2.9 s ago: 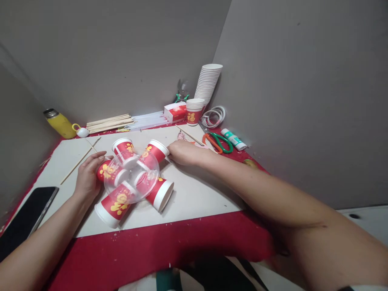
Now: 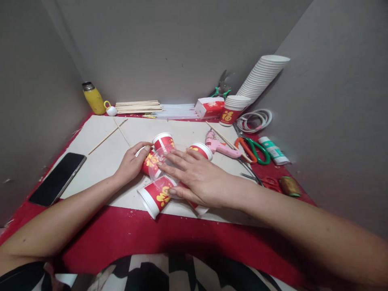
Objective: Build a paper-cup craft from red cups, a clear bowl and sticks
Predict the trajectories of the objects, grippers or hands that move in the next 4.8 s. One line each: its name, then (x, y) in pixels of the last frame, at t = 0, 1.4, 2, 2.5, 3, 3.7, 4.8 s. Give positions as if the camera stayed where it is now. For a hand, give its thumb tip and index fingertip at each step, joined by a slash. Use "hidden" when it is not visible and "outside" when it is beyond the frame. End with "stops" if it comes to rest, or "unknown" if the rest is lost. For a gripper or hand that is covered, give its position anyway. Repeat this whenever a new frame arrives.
red paper cup ring with clear bowl: (172, 172) (172, 169) (174, 170) (173, 171) (168, 170) (200, 114) (184, 128)
left hand: (151, 146)/(155, 149) (149, 145)/(153, 148) (146, 135)/(147, 136) (166, 136)/(161, 140) (166, 134)/(163, 136) (166, 140)/(170, 129) (167, 142)/(167, 137)
right hand: (168, 191)/(159, 166) (171, 198)/(155, 164) (200, 133)/(196, 140) (195, 138)/(199, 151) unknown

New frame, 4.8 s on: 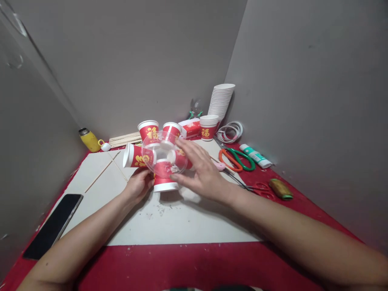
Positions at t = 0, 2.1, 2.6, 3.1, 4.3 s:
red paper cup ring with clear bowl: (164, 155) (159, 155) (165, 158) hidden (151, 177)
pink hot glue gun: (219, 166) (219, 166) (219, 166) (219, 166) (202, 163)

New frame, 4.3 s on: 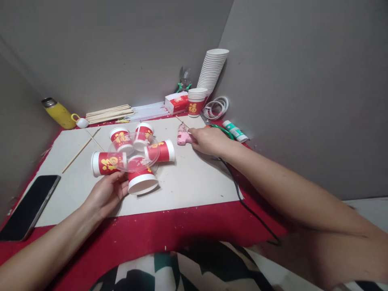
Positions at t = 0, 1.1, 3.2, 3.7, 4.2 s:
red paper cup ring with clear bowl: (135, 154) (145, 155) (148, 161) stops
pink hot glue gun: (186, 137) (207, 125) (200, 143) (201, 144) (209, 138)
left hand: (126, 173)/(131, 168) (137, 181)/(140, 178) unknown
right hand: (190, 140)/(190, 135) (210, 131)/(200, 136) (193, 149)/(191, 155) (192, 151)/(190, 156) (195, 146)/(193, 153)

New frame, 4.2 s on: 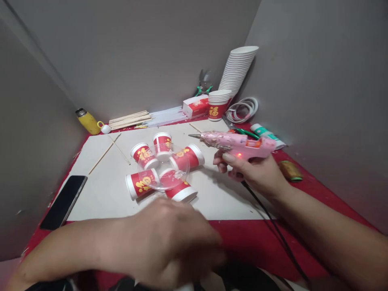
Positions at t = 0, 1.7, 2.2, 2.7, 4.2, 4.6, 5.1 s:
pink hot glue gun: (238, 146) hidden (224, 152) hidden (218, 161) (259, 127) (231, 152)
left hand: (206, 225)/(206, 225) (186, 173)/(177, 176) (188, 173)/(179, 177) (242, 263)/(221, 211) (224, 268)/(217, 256) (225, 269)/(216, 258) (227, 280)/(218, 252)

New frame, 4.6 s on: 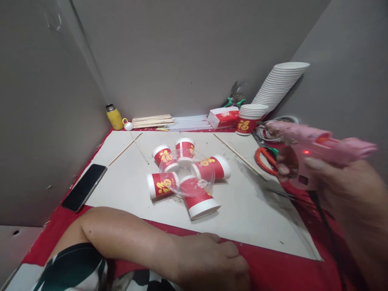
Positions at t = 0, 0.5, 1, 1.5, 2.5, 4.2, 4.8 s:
pink hot glue gun: (312, 147) (283, 167) (301, 167) (258, 166) (251, 186) (255, 184) (255, 184)
crossed pair of wooden sticks: (135, 141) (135, 141) (135, 141) (135, 141) (132, 140) (138, 120) (139, 108)
left hand: outside/(233, 281) outside/(237, 275) (256, 275)/(269, 234) (231, 252)/(242, 205) (133, 139)/(127, 141) (141, 127)/(139, 124) (147, 108)/(146, 113)
right hand: (278, 157)/(274, 154) (250, 174)/(233, 159) (249, 174)/(232, 157) (247, 170)/(252, 170) (238, 184)/(248, 182) (255, 177)/(250, 168) (255, 170)/(250, 164)

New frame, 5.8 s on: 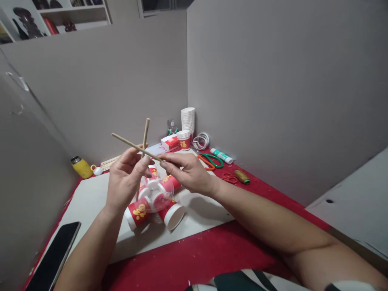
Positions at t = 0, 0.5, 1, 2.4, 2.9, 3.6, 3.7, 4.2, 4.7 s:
crossed pair of wooden sticks: (143, 150) (145, 158) (147, 163) (138, 156) (112, 149) (118, 150) stops
single wooden stick: (179, 165) (179, 165) (179, 165) (179, 165) (179, 165) (180, 163) (180, 163) (176, 144) (134, 161)
left hand: (148, 157)/(149, 147) (149, 160)/(151, 155) (154, 166)/(155, 156) (143, 154)/(147, 151) (118, 146)/(121, 144) (124, 149)/(124, 145) (125, 149)/(124, 147) (127, 149)/(125, 148) (129, 151)/(130, 152)
right hand: (161, 166)/(149, 162) (161, 171)/(151, 166) (164, 173)/(154, 168) (165, 169)/(156, 163) (174, 152)/(168, 148) (179, 166)/(181, 161) (179, 166)/(181, 161) (175, 144)/(176, 145) (144, 160)/(135, 159)

